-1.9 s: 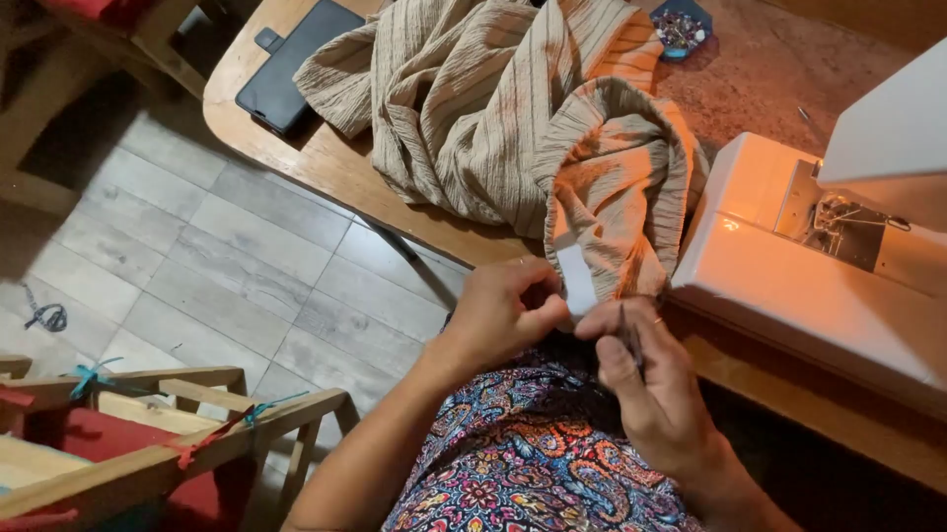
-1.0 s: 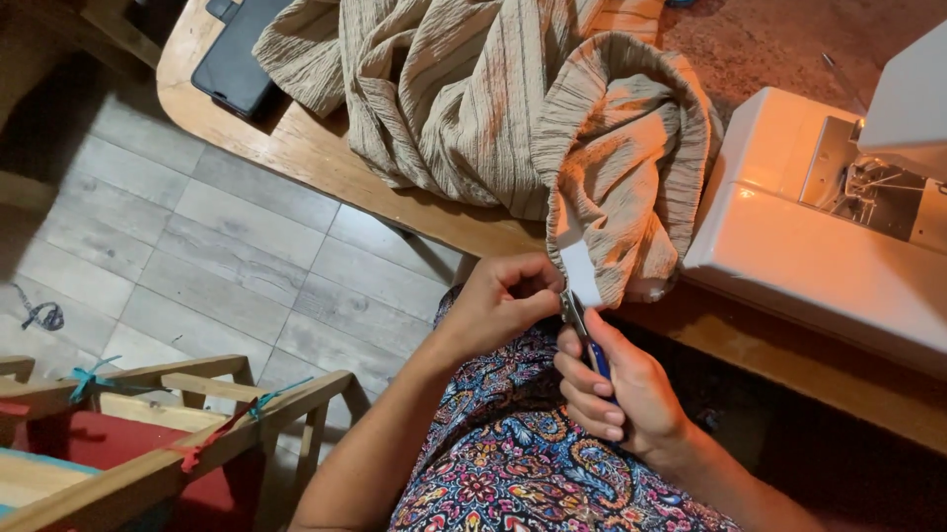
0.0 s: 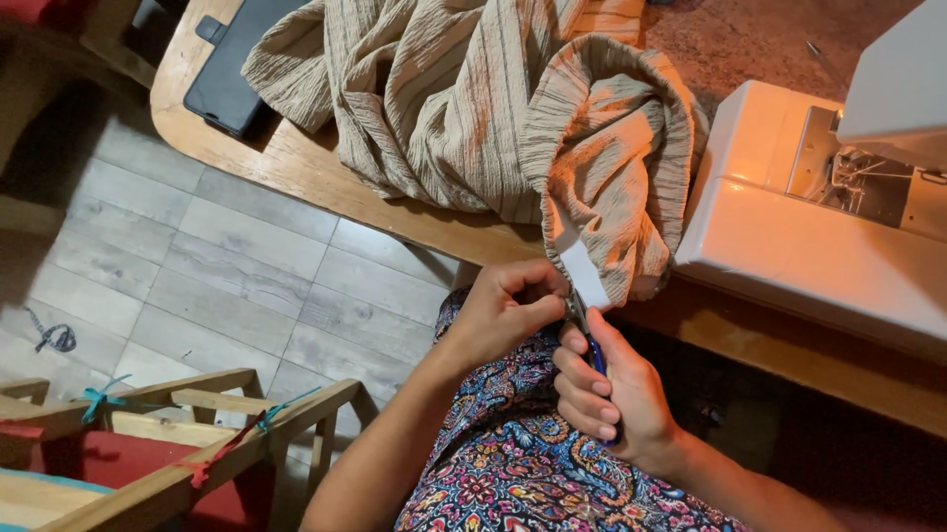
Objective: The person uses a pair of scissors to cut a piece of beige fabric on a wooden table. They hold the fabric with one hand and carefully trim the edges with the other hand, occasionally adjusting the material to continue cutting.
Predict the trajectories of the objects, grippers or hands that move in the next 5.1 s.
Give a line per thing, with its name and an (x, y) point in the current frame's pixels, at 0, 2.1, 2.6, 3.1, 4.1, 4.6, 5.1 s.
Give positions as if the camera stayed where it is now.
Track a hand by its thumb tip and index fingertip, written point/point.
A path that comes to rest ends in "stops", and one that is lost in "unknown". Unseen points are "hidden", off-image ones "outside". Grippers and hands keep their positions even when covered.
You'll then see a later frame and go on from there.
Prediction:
beige striped garment: (503, 111) (492, 103) (492, 103) (492, 103) (475, 64) (471, 83) (463, 72)
blue-handled thread scissors: (589, 341) hidden hidden hidden (567, 199) (571, 157) (558, 162)
left hand: (561, 302)/(554, 309) (160, 9)/(179, 83) (157, 3)/(184, 80) outside outside (392, 64)/(423, 53) (467, 189)/(452, 184)

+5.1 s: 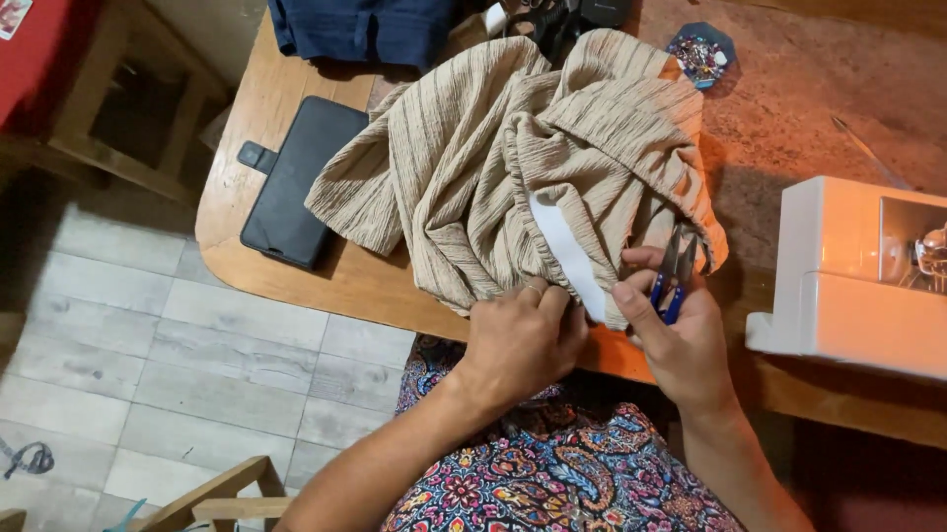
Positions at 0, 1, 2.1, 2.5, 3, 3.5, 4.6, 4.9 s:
blue-handled thread scissors: (670, 281) (608, 390) (607, 381) stops
left hand: (578, 313)/(559, 308) (561, 332)/(561, 345) (563, 332)/(563, 343) (565, 333)/(563, 344) (564, 332)/(560, 345) (561, 333)/(557, 346) (577, 332)/(554, 330) (580, 329)/(562, 324)
right hand: (619, 286)/(626, 257) (608, 362)/(593, 395) (606, 352)/(589, 387) stops

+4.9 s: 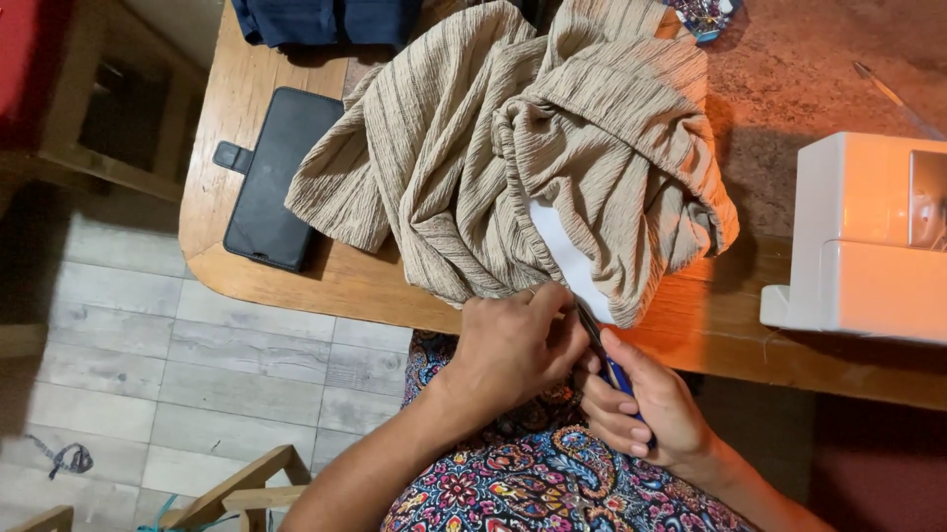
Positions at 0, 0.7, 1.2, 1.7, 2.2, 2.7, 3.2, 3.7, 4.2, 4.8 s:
left hand: (579, 317)/(561, 313) (570, 320)/(563, 335) (565, 320)/(560, 335) (564, 323)/(560, 333) (560, 319)/(557, 332) (554, 312)/(553, 329) (554, 312)/(551, 329) (555, 312)/(551, 329) (554, 309)/(550, 328) (560, 317)/(552, 335)
right hand: (609, 337)/(588, 375) (606, 339)/(588, 378) (607, 343)/(588, 379) (607, 346)/(589, 381) (607, 343)/(590, 381) (619, 350)/(606, 395) (604, 337)/(595, 378) stops

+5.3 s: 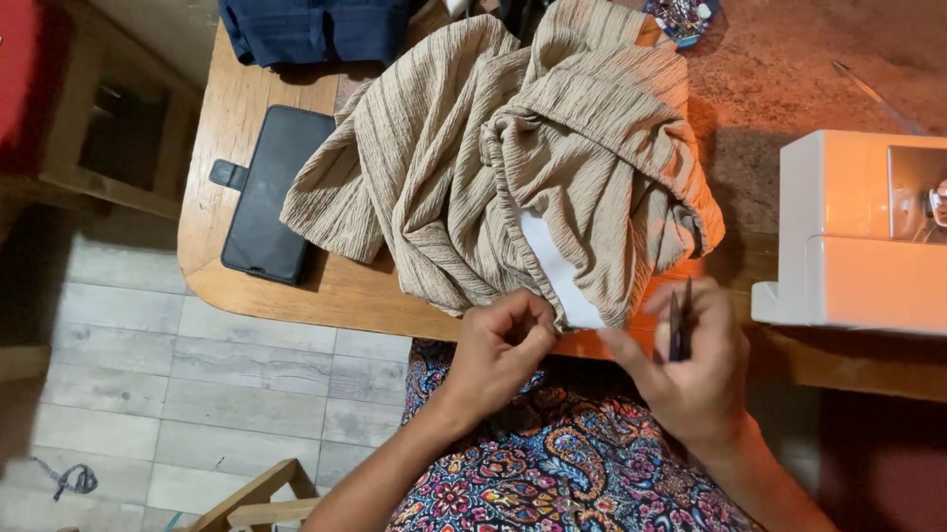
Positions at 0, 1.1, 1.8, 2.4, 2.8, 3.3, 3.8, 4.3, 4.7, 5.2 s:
blue-handled thread scissors: (679, 328) (665, 298) (617, 367) (615, 383) (608, 382) stops
left hand: (546, 327)/(549, 340) (554, 316)/(545, 307) (569, 294)/(544, 299) (554, 325)/(549, 336) (555, 325)/(551, 333) (562, 328)/(557, 336) stops
right hand: (611, 330)/(659, 312) (621, 303)/(657, 291) (621, 349)/(590, 366) (607, 354)/(581, 380) (599, 347)/(585, 385) (600, 344)/(582, 380) stops

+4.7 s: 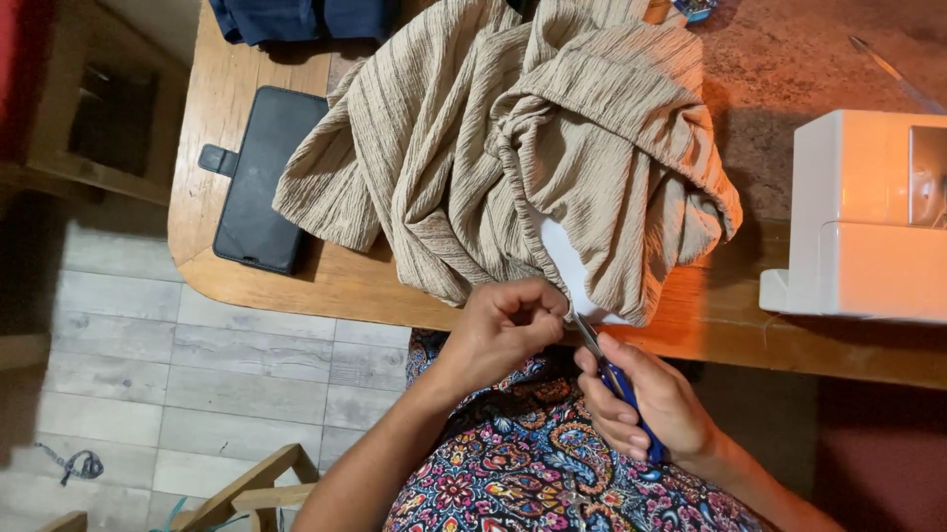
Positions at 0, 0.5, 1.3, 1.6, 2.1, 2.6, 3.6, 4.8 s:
left hand: (563, 322)/(559, 333) (564, 323)/(560, 332) (564, 328)/(553, 340) (563, 331)/(549, 340) (564, 343)/(554, 350) (584, 315)/(561, 318) (554, 311)/(552, 326) (552, 319)/(549, 331)
right hand: (604, 338)/(586, 377) (600, 335)/(580, 373) (602, 334)/(580, 369) (605, 332)/(585, 367) (606, 330)/(590, 363) (601, 332)/(616, 402) (607, 341)/(582, 382) (594, 339)/(574, 377)

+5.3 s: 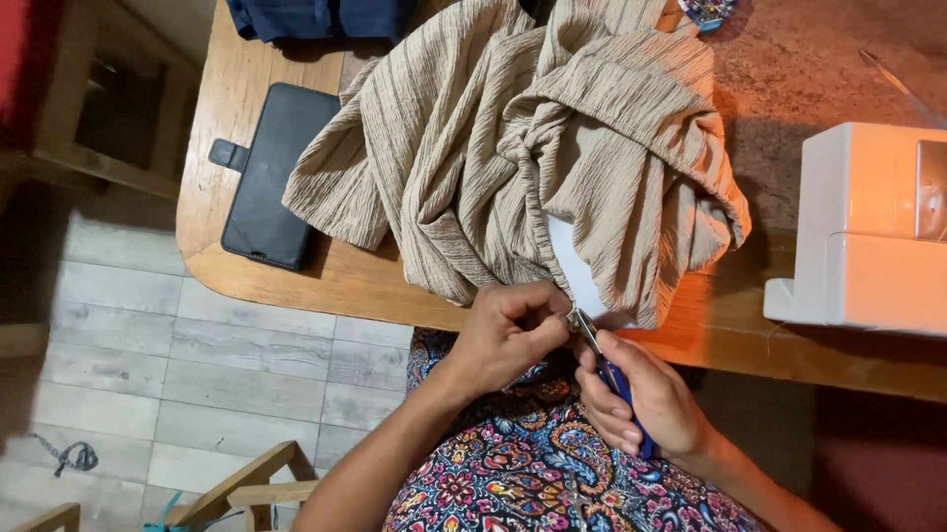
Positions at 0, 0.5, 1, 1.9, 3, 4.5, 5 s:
blue-handled thread scissors: (610, 371) (608, 369) (610, 369) (613, 370) (642, 308) (636, 328) (644, 318)
left hand: (562, 319)/(560, 334) (563, 323)/(562, 335) (564, 322)/(562, 337) (562, 323)/(558, 338) (554, 312)/(554, 312) (567, 298)/(572, 305) (544, 275)/(545, 277)
right hand: (604, 337)/(583, 377) (602, 335)/(579, 374) (606, 338)/(581, 373) (608, 338)/(585, 374) (596, 297)/(611, 300) (587, 296)/(598, 286) (618, 284)/(615, 276)

